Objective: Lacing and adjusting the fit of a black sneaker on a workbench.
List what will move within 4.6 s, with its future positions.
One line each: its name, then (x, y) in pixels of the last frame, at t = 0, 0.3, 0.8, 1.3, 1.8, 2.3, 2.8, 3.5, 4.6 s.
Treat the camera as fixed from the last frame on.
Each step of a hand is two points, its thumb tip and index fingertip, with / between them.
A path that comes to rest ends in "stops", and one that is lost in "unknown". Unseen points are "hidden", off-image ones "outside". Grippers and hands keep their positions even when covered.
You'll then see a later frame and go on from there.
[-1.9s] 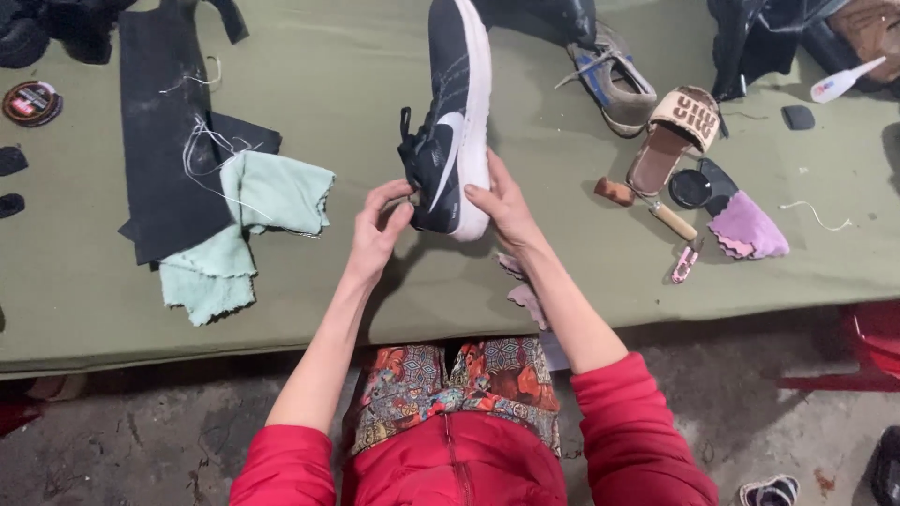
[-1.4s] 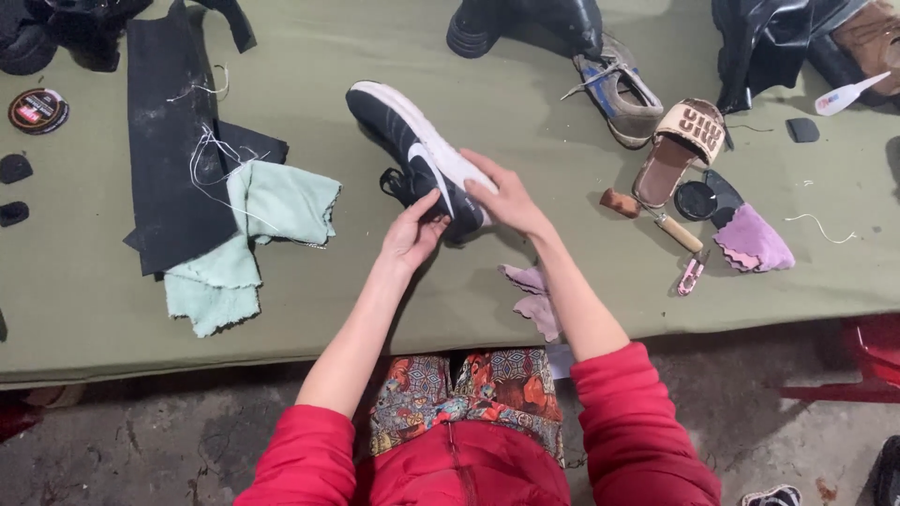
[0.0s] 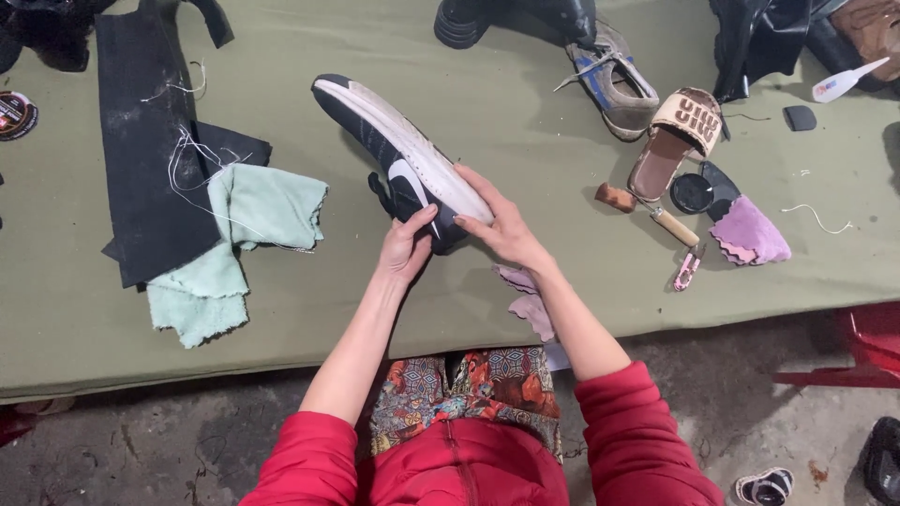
black sneaker with white sole: (402, 160) (395, 163) (390, 172) (389, 165) (390, 187) (388, 188) (389, 189) (384, 186) (398, 176)
black shoelace: (380, 190) (375, 202) (373, 214) (372, 212) (385, 230) (385, 231) (387, 232) (411, 182) (415, 167)
left hand: (442, 204)/(433, 181) (432, 194)/(424, 178) (464, 222)/(458, 201) (456, 216)/(454, 205) (475, 223)/(461, 209) (465, 207)/(460, 204) (463, 184)/(456, 197) (502, 216)/(471, 174) (346, 251)/(354, 243)
right hand: (453, 221)/(456, 170) (465, 186)/(474, 157) (477, 178)/(466, 154) (478, 178)/(467, 157) (468, 185)/(471, 154) (469, 187)/(470, 160) (469, 186)/(471, 160) (490, 148)/(487, 142) (672, 224)/(676, 214)

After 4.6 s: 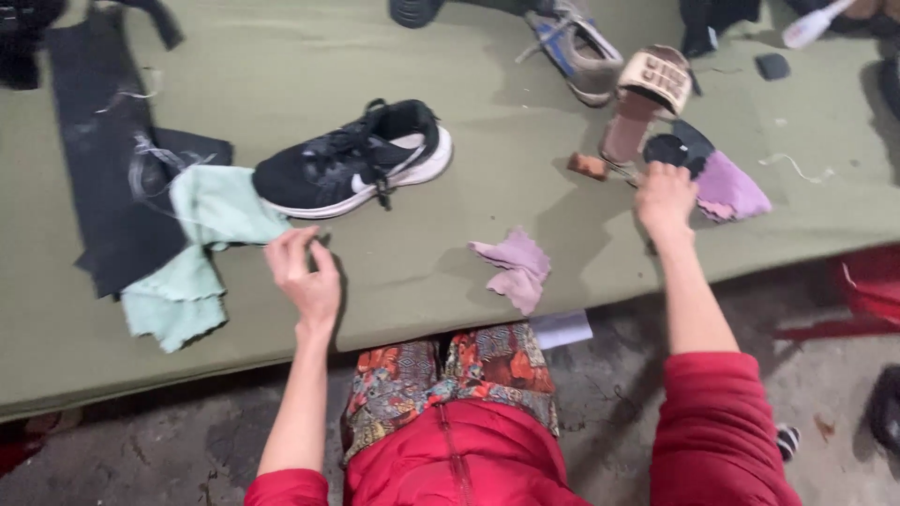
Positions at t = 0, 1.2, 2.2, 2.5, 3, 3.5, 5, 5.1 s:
black sneaker with white sole: (354, 162) (360, 156) (360, 156) (340, 129) (355, 167) (364, 181) (363, 170) (362, 163)
awl with wooden handle: hidden (450, 92) (462, 102) (455, 108) (442, 186) (452, 195) (461, 193) (465, 196)
black shoelace: (370, 150) (382, 131) (389, 127) (382, 131) (377, 216) (379, 229) (379, 225) (380, 220)
left hand: (310, 241)/(316, 233) (304, 202)/(278, 132) (280, 171)/(263, 128) (273, 155)/(235, 92) (287, 204)/(261, 167) (296, 220)/(283, 192) (360, 176)/(340, 160) (358, 162)/(338, 151)
right hand: (646, 187)/(650, 176) (430, 101)/(446, 119) (442, 104)/(450, 126) (440, 110)/(435, 89) (438, 186)/(436, 157) (437, 191)/(440, 166) (455, 192)/(447, 171) (456, 195)/(448, 180)

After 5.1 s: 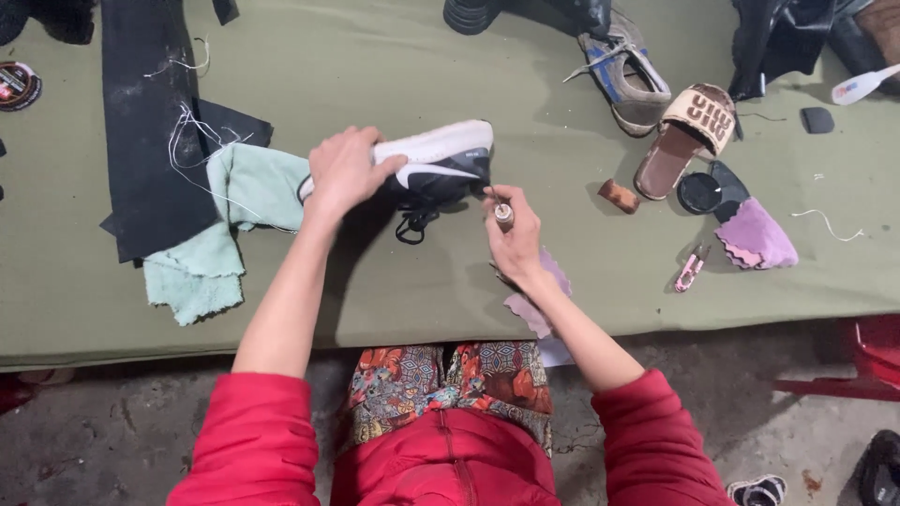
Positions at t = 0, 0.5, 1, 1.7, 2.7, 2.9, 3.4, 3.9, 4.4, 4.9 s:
black sneaker with white sole: (404, 164) (399, 138) (389, 129) (388, 100) (423, 168) (424, 173) (422, 184) stops
awl with wooden handle: (502, 212) (494, 217) (495, 196) hidden (530, 178) stops
black shoelace: (412, 224) (415, 202) (408, 177) (404, 95) (425, 153) (420, 149) (418, 159) (426, 156) (428, 150) (416, 133)
left hand: (399, 163)/(380, 149) (398, 126)/(380, 123) (373, 71)/(362, 70) (393, 73)/(386, 65) (414, 170)/(412, 160) (403, 154)/(406, 146) (403, 98)/(405, 60) (423, 154)/(428, 158) (424, 159)/(427, 156) (415, 181)/(431, 162)
right hand: (493, 209)/(487, 193) (492, 225)/(496, 183) (488, 199)/(503, 164) (470, 146)/(482, 80) (451, 237)/(461, 215) (458, 242)/(469, 221) (456, 234)/(463, 201) (433, 159)/(437, 158) (453, 137)/(446, 116) (424, 22)/outside

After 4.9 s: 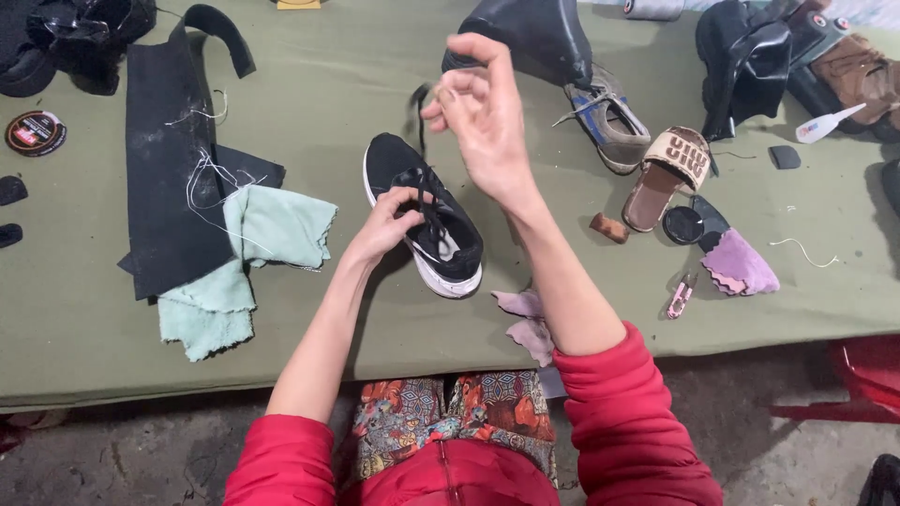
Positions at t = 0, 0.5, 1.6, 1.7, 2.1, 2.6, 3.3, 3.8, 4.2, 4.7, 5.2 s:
black shoelace: (423, 176) (419, 182) (424, 192) (421, 194) (416, 211) (410, 207) (422, 209) stops
left hand: (418, 218)/(432, 200) (399, 165)/(406, 146) (421, 202)/(419, 194) (407, 198)/(404, 192) (296, 182)/(278, 170) (378, 190)/(373, 157) (410, 215)/(411, 210) (409, 226)/(416, 211) (414, 219)/(416, 217) (407, 216)/(402, 213) (412, 210)/(414, 214)
right hand: (436, 86)/(452, 46) (427, 213)/(432, 199) (437, 202)/(440, 166) (435, 208)/(439, 170) (491, 182)/(493, 161) (421, 192)/(420, 172) (439, 211)/(435, 208) (443, 220)/(433, 211) (435, 213)/(438, 216) (449, 210)/(448, 209) (440, 217)/(439, 214)

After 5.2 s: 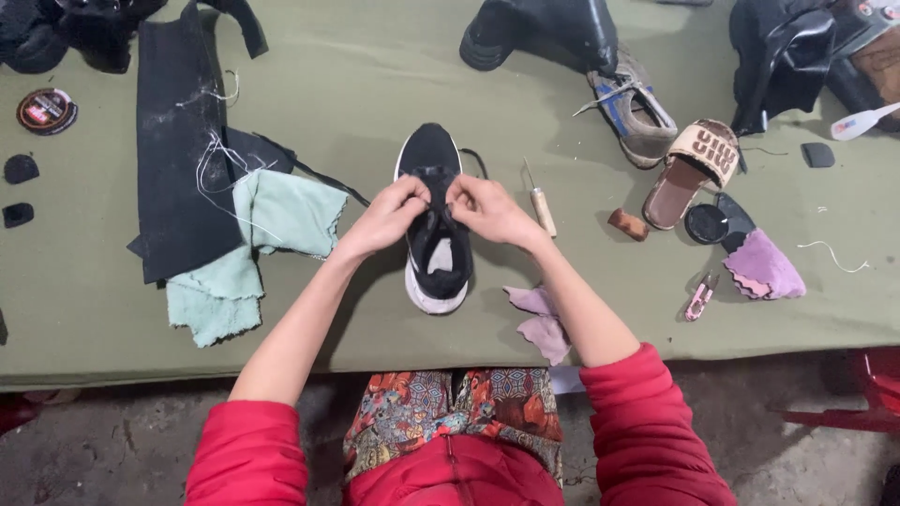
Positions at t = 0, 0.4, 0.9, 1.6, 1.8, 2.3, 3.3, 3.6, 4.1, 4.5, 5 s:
black sneaker with white sole: (435, 218) (437, 223) (441, 213) (434, 222) (435, 218) (429, 219) (444, 206) (429, 197) (423, 201) (439, 203) (452, 203)
black shoelace: (437, 204) (442, 203) (437, 188) (443, 202) (439, 187) (441, 208) (437, 175) (431, 183) (427, 181) (420, 169) (454, 170)
left hand: (424, 201)/(426, 204) (437, 211)/(427, 207) (411, 184)/(425, 170) (430, 208)/(432, 208) (415, 181)/(421, 175) (433, 216)/(424, 219) (376, 133)/(384, 143) (376, 163)/(375, 169) (403, 200)/(392, 209) (305, 144)/(314, 160) (424, 236)/(407, 165)
right hand: (453, 208)/(452, 205) (449, 214)/(455, 212) (457, 200)/(451, 180) (454, 210)/(455, 210) (461, 195)/(456, 197) (453, 213)/(457, 213) (484, 157)/(470, 149) (493, 166)/(495, 160) (472, 176)/(453, 169) (516, 150)/(528, 139) (496, 167)/(506, 176)

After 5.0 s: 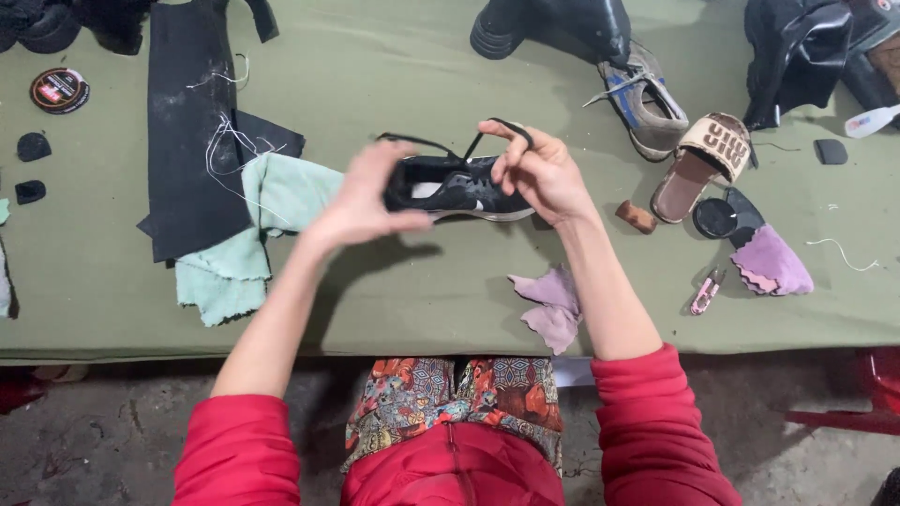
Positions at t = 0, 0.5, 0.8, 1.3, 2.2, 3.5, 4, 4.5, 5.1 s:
black sneaker with white sole: (461, 190) (454, 118) (442, 167) (457, 180) (443, 177) stops
black shoelace: (464, 157) (479, 128) (470, 149) (516, 157) (550, 172) (447, 163) (458, 162) (427, 145) (420, 141)
left hand: (433, 223)/(417, 151) (433, 190)/(398, 180) (440, 231)/(413, 213) (475, 259)/(430, 228) (496, 245)/(443, 240) (466, 174)/(467, 172) (457, 167)/(458, 151) (398, 103)/(392, 91) (375, 97)/(381, 74)
right hand: (507, 155)/(517, 164) (577, 106)/(593, 98) (525, 137)/(511, 105) (592, 142)/(603, 133) (665, 120)/(676, 84) (489, 179)/(477, 163) (482, 180)/(472, 170) stops

